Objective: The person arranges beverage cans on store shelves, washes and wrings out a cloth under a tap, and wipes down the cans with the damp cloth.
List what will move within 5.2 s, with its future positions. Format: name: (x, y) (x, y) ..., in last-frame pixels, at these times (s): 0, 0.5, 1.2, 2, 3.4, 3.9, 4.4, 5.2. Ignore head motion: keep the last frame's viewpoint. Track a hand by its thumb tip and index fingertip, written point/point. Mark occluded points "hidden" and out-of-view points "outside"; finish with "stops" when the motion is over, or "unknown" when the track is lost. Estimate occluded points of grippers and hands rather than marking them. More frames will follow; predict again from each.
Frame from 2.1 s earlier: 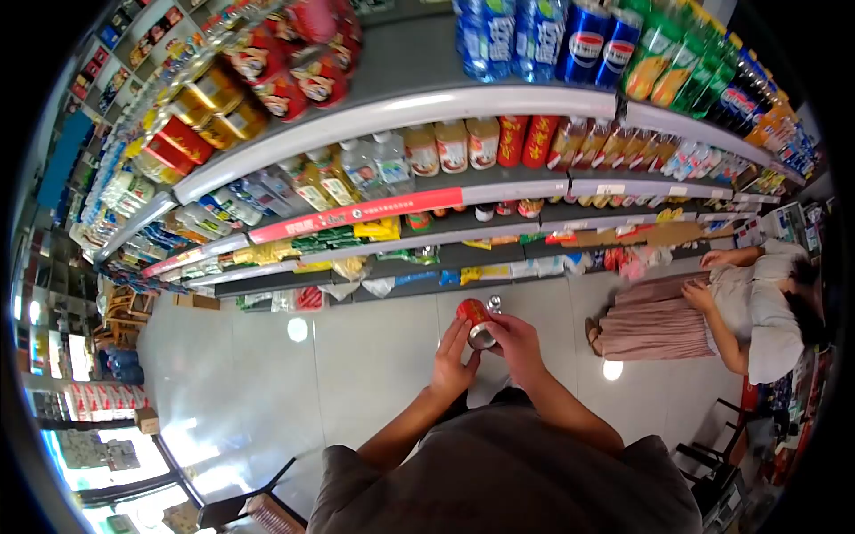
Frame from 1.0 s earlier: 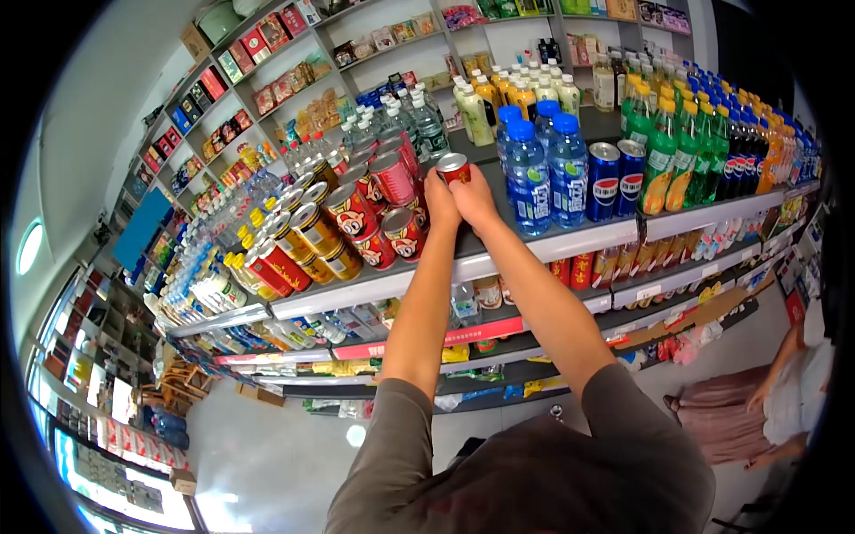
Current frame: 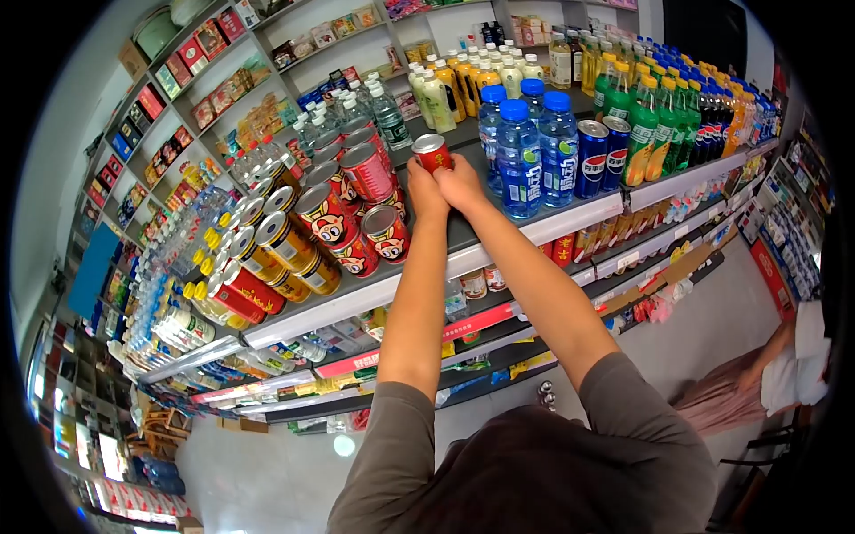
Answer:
red herbal tea can: (433, 154) (444, 153) (452, 150) (456, 157) stops
red herbal tea can: (549, 407) (549, 407) (549, 407) (549, 407) (568, 418) (562, 383) (453, 150) (438, 112)
left hand: (438, 168)/(414, 157) (452, 167)/(428, 156) (464, 167)/(441, 151) (531, 396)/(534, 384) (556, 439)/(560, 423) (562, 399)/(564, 364) (471, 168)/(453, 144) (456, 107)/(441, 97)
right hand: (439, 169)/(447, 160) (437, 163)/(462, 159) (443, 160)/(468, 157) (578, 430)/(575, 426) (570, 425)/(569, 427) (567, 374)/(568, 372) (480, 198)/(477, 170) (414, 72)/(437, 81)

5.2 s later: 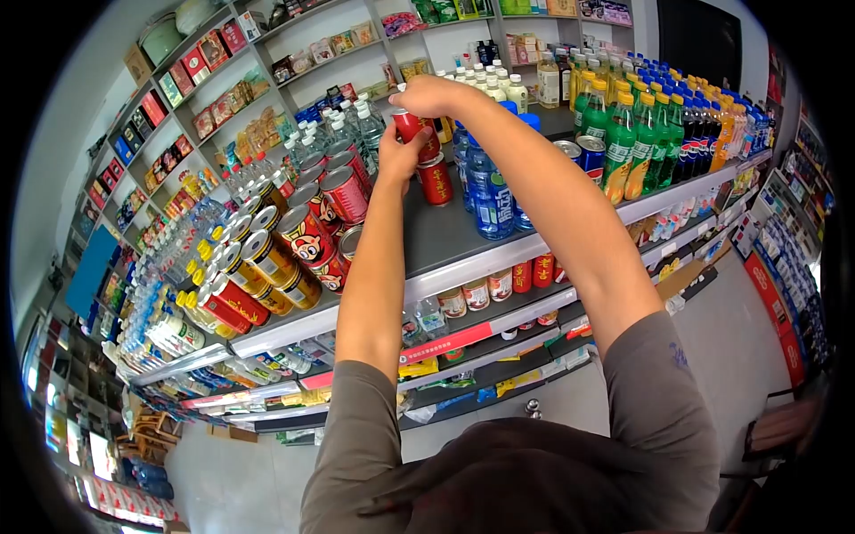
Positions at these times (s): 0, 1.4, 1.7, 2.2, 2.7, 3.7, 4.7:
red herbal tea can: (536, 415) (536, 415) (536, 415) (536, 415) (537, 425) (479, 298) (445, 207)
left hand: (431, 131)/(417, 121) (511, 406)/(516, 397) (514, 445)/(512, 442) (535, 417)/(530, 420) (533, 427)/(532, 425) (478, 321)/(457, 288) (449, 205)/(429, 194)
right hand: (389, 98)/(413, 106) (536, 437)/(535, 431) (534, 473)/(535, 468) (545, 433)/(550, 430) (536, 423)/(544, 421) (471, 303)/(491, 283) (448, 258)/(448, 230)

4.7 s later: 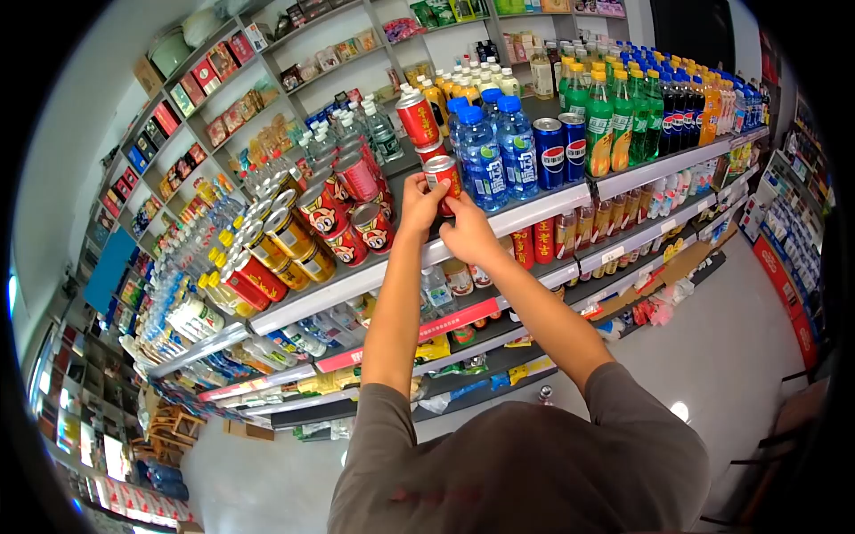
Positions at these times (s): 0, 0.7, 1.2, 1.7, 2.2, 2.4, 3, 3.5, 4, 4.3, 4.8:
red herbal tea can: (546, 392) (546, 392) (546, 392) (546, 392) (546, 392) (546, 392) (546, 392) (546, 392) (548, 393) (569, 393) (571, 348)
left hand: (447, 179)/(430, 173) (450, 182)/(434, 172) (447, 182)/(432, 171) (439, 177)/(424, 154) (443, 177)/(423, 155) (443, 176)/(422, 155) (496, 364)/(495, 341) (529, 393)/(526, 396) (549, 385)/(550, 388) (562, 404)/(570, 387) (561, 373)/(572, 321)
right hand: (447, 224)/(447, 201) (442, 199)/(445, 190) (439, 196)/(448, 182) (441, 200)/(451, 181) (439, 201)/(445, 184) (438, 201)/(444, 183) (545, 371)/(541, 362) (555, 408)/(557, 406) (551, 391)/(551, 390) (581, 392)/(574, 391) (572, 349)/(570, 324)

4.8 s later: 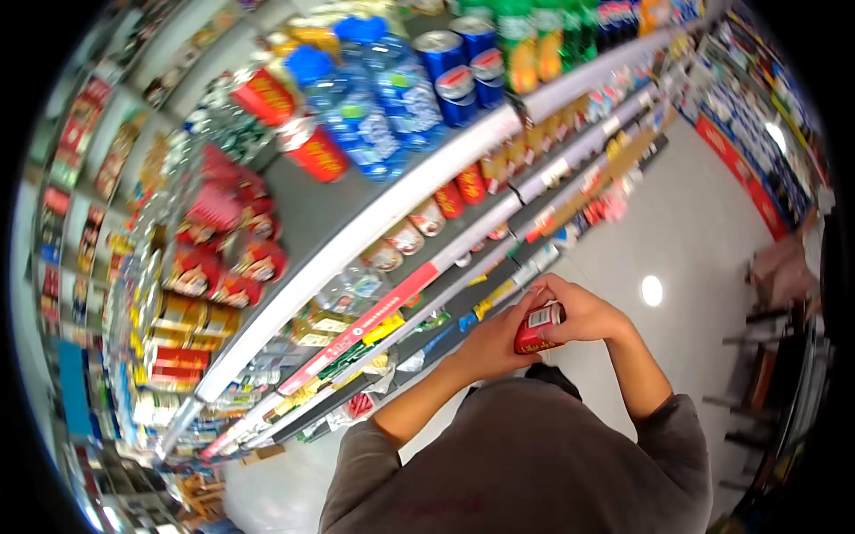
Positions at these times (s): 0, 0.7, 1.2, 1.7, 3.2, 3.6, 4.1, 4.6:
red herbal tea can: (540, 327) (237, 115) (260, 101) (263, 104) hidden hidden hidden (265, 110)
red herbal tea can: (523, 329) (523, 329) (523, 329) (523, 329) (523, 329) (530, 346) (519, 349) (308, 264)
left hand: (534, 357)/(533, 291) (254, 120)/(238, 116) (276, 108)/(254, 110) (280, 113)/(256, 111) (516, 329)/(516, 328) (529, 344)/(530, 339) (522, 361)/(521, 338) (339, 302)/(293, 259)
right hand: (542, 330)/(531, 297) (270, 199)/(271, 134) (277, 177)/(280, 117) (294, 200)/(292, 144) (526, 334)/(530, 324) (527, 347)/(535, 341) (524, 360)/(527, 336) (383, 299)/(358, 252)

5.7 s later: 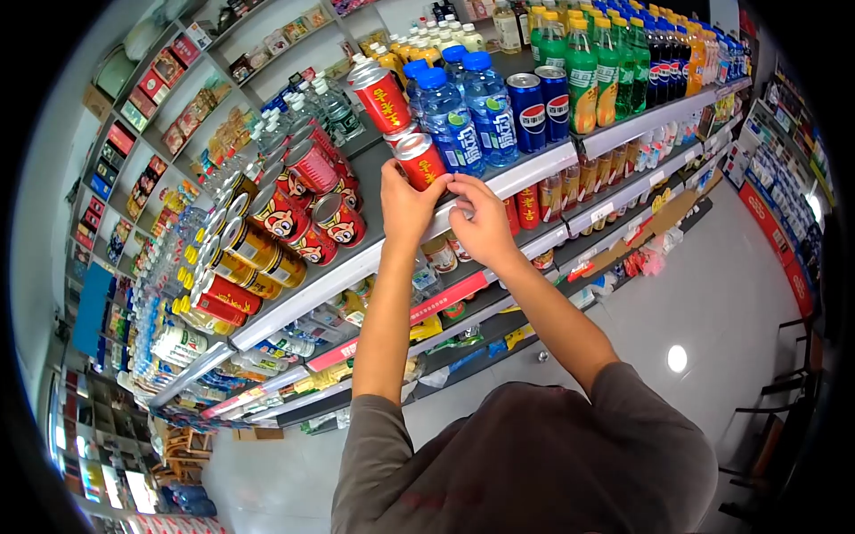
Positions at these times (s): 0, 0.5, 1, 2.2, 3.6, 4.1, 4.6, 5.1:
red herbal tea can: (542, 356) (542, 356) (542, 356) (608, 330) (392, 109) (393, 111) stops
left hand: (447, 177)/(401, 164) (475, 304)/(470, 303) (545, 371)/(545, 374) (603, 345)/(603, 316) (403, 118)/(383, 110) (409, 124)/(375, 115) (413, 135)/(377, 123) (487, 318)/(481, 306)
right hand: (456, 208)/(453, 185) (565, 314)/(563, 310) (565, 394)/(564, 391) (617, 338)/(612, 311) (425, 171)/(420, 126) (427, 178)/(421, 133) (462, 214)/(452, 184) (587, 348)/(588, 351)

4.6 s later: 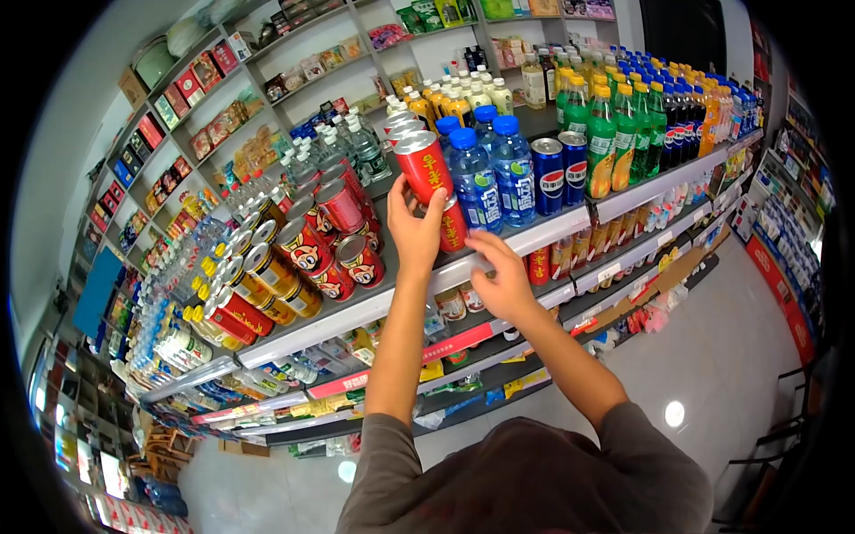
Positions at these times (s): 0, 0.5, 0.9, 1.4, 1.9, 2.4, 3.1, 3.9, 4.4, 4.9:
left hand: (441, 192)/(408, 175) (491, 368)/(486, 357) (433, 499)/(436, 501) (478, 404)/(478, 406) (550, 444)/(546, 449) (668, 418)/(667, 418) (719, 522)/(717, 520) (711, 509)/(706, 509) (707, 499)/(703, 499) (706, 504)/(701, 503)
right hand: (478, 271)/(472, 242) (583, 402)/(584, 405) (582, 492)/(583, 495) (587, 476)/(589, 476) (608, 508)/(605, 508) outside unknown

